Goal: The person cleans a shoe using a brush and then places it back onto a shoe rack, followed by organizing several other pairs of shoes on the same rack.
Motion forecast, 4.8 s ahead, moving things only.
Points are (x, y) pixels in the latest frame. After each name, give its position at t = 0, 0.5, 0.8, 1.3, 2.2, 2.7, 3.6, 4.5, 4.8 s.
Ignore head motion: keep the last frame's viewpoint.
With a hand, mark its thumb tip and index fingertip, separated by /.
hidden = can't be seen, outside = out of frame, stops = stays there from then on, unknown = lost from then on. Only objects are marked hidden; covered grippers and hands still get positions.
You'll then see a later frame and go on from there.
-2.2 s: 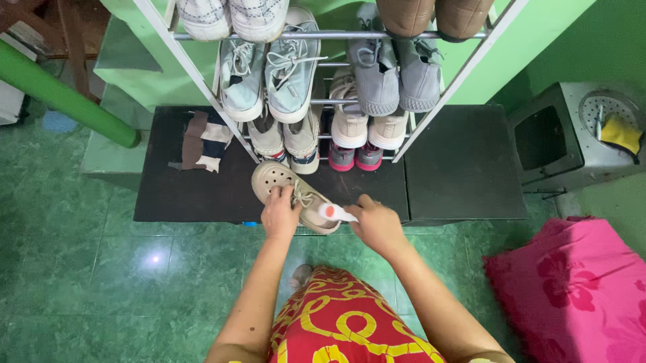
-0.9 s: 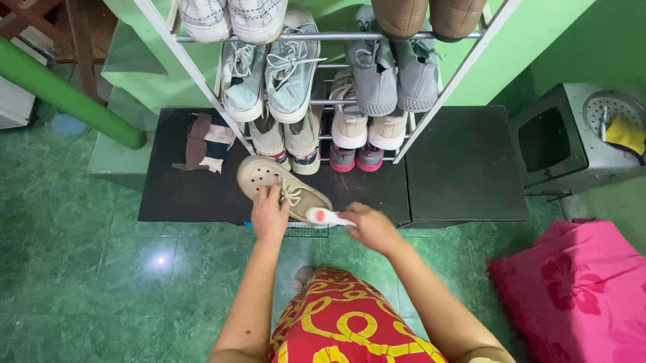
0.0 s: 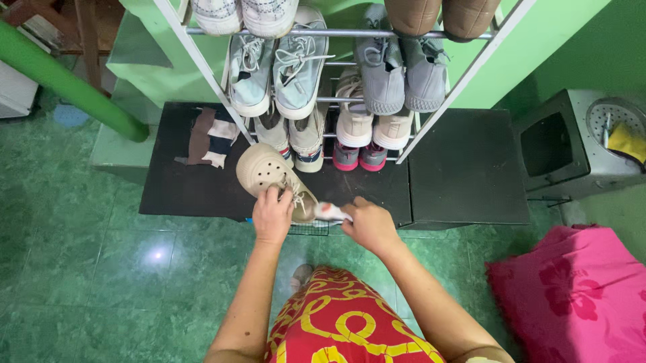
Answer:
beige lace-up clog: (275, 180) (270, 179) (276, 183) (293, 182) (274, 158) (290, 168) (266, 160) (262, 158) (270, 165)
white shoe brush: (332, 212) (344, 201) (334, 192) (338, 182) (335, 204) (317, 207) (317, 203) (320, 198) (324, 213)
left hand: (293, 205)/(291, 189) (287, 202)/(286, 188) (294, 207)/(290, 191) (313, 212)/(301, 193) (293, 194)/(260, 171) (292, 194)/(265, 175) (285, 188)/(257, 177) stops
right hand: (345, 225)/(344, 212) (357, 214)/(361, 202) (333, 216)/(348, 210) (334, 209)/(345, 205) (340, 220)/(347, 207) (328, 220)/(322, 207) (328, 220)/(323, 203) (331, 215)/(328, 199) (337, 226)/(332, 212)

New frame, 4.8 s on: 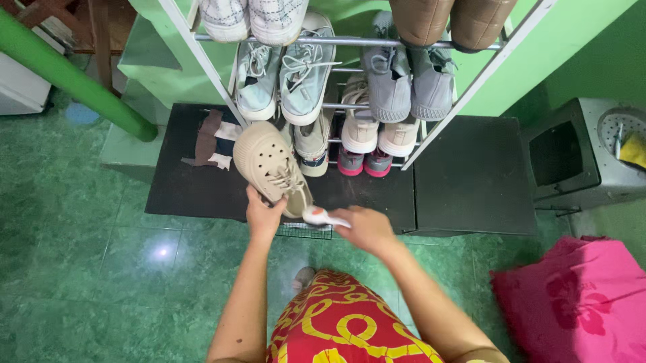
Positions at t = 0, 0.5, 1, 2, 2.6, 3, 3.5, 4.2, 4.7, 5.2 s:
beige lace-up clog: (272, 167) (294, 188) (296, 186) (315, 201) (309, 205) (307, 208) (305, 205) (310, 208) (336, 215) (339, 220)
white shoe brush: (324, 217) (317, 203) (298, 210) (334, 187) (357, 173) (352, 175) (300, 221) (325, 215) (394, 182) (369, 198)
left hand: (287, 195)/(259, 178) (291, 217)/(271, 189) (289, 223)/(266, 191) (301, 228)/(295, 192) (289, 218)/(285, 192) (283, 209)/(285, 197) (281, 207)/(290, 214) (291, 211)/(302, 218) (312, 213)/(316, 212) (319, 222)/(316, 204)
right hand: (337, 230)/(332, 216) (330, 225)/(330, 203) (317, 232)/(313, 212) (349, 206)/(352, 189) (360, 197)/(365, 182) (361, 197)/(367, 183) (322, 238)/(320, 222) (344, 238)/(339, 221) (398, 209)/(403, 194) (381, 223)/(380, 206)

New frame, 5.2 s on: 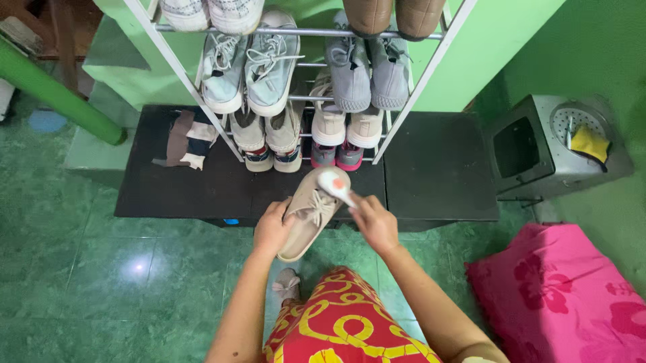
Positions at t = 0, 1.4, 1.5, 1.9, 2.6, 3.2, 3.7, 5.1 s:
beige lace-up clog: (312, 213) (263, 202) (250, 204) (233, 208) (269, 217) (291, 222) (298, 218) (263, 210)
white shoe brush: (338, 188) (302, 206) (297, 216) (281, 221) (362, 207) (362, 196) (365, 202) (365, 202)
left hand: (293, 216)/(290, 199) (267, 219)/(245, 211) (255, 217)/(232, 218) (236, 211)/(222, 222) (265, 221)/(256, 225) (286, 226)/(275, 225) (293, 220)/(284, 218) (269, 250)/(265, 232)
right hand: (350, 212)/(349, 196) (318, 221)/(318, 212) (313, 230)/(313, 221) (301, 241)/(295, 226) (364, 213)/(361, 210) (358, 204)/(365, 200) (345, 206)/(349, 197) (274, 242)/(279, 232)

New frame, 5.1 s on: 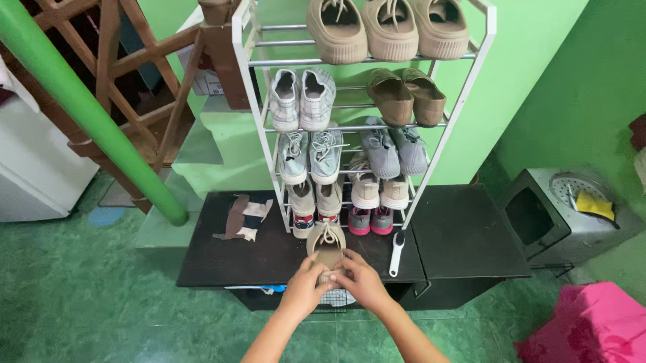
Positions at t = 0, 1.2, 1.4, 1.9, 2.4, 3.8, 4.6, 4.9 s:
beige lace-up clog: (326, 250) (293, 95) (289, 54) (281, 40) (279, 39) (283, 44) stops
beige lace-up clog: (337, 28) (337, 28) (337, 28) (331, 28) (328, 31) (334, 43) stops
beige lace-up clog with charm: (390, 26) (390, 26) (390, 26) (390, 26) (390, 26) (397, 40) stops
beige lace-up clog: (439, 25) (439, 25) (439, 25) (439, 25) (439, 25) (446, 38) stops
left hand: (330, 287)/(325, 272) (304, 167)/(298, 145) (298, 114)/(295, 87) (284, 77)/(282, 54) (282, 75)/(280, 41) (415, 82)/(408, 37) (414, 91)/(411, 53) (417, 137)/(407, 100)
right hand: (335, 279)/(337, 270) (332, 126)/(324, 96) (326, 84)/(324, 52) (330, 76)/(336, 26) (312, 75)/(316, 39) (437, 76)/(460, 39) (441, 81)/(471, 44) (436, 121)/(448, 100)

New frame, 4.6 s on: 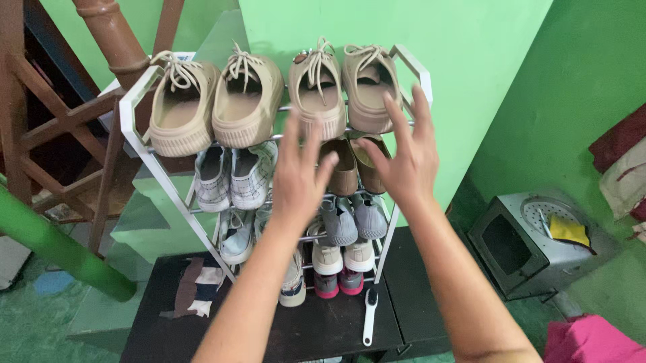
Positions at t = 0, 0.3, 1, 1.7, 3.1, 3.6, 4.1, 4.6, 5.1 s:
white plaid shoe: (212, 177) (212, 177) (212, 177) (212, 177) (217, 173) (227, 173) (226, 175) (231, 173) (232, 172)
white plaid shoe: (251, 175) (251, 175) (251, 175) (251, 175) (258, 170) (267, 171) stops
left hand: (334, 157)/(317, 120) (353, 199)/(334, 160) (351, 199)/(344, 172) (338, 209)/(323, 175) (221, 209)/(202, 192) (233, 211)/(214, 188) (232, 211)/(193, 167) (234, 211)/(200, 170) (234, 209)/(199, 175)
right hand: (364, 143)/(387, 104) (372, 179)/(381, 157) (373, 190)/(380, 165) (364, 195)/(373, 168) (236, 206)/(250, 182) (249, 205)/(266, 180) (249, 206)/(266, 164) (250, 208)/(262, 171) (246, 207)/(260, 173)

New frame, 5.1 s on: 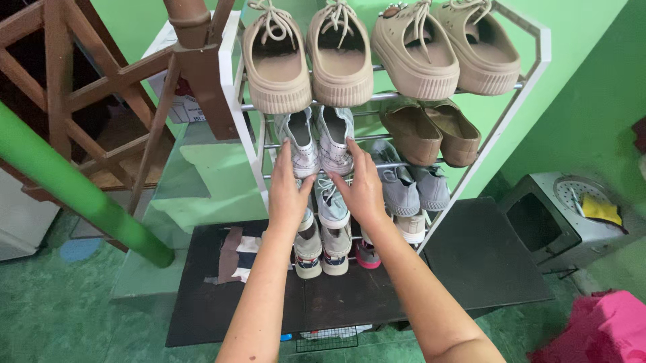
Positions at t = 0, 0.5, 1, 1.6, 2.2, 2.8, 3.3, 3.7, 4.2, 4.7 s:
light blue lace-up sneaker: (305, 215) (305, 215) (305, 215) (305, 215) (305, 215) (305, 215) (305, 215) (296, 201) stops
left hand: (314, 177)/(285, 140) (361, 230)/(359, 208) (412, 224)/(400, 183) (412, 214)/(403, 186) (404, 213)/(392, 187) (408, 213)/(391, 176) (327, 219)/(308, 198) (299, 215)/(290, 200) (307, 236)/(302, 198) (307, 232)/(301, 212)
right hand: (331, 175)/(352, 139) (394, 205)/(411, 185) (430, 203)/(451, 177) (428, 196)/(445, 178) (428, 195)/(446, 180) (427, 199)/(450, 173) (381, 219)/(389, 196) (328, 218)/(328, 201) (330, 230)/(343, 205) (335, 229)/(342, 209)

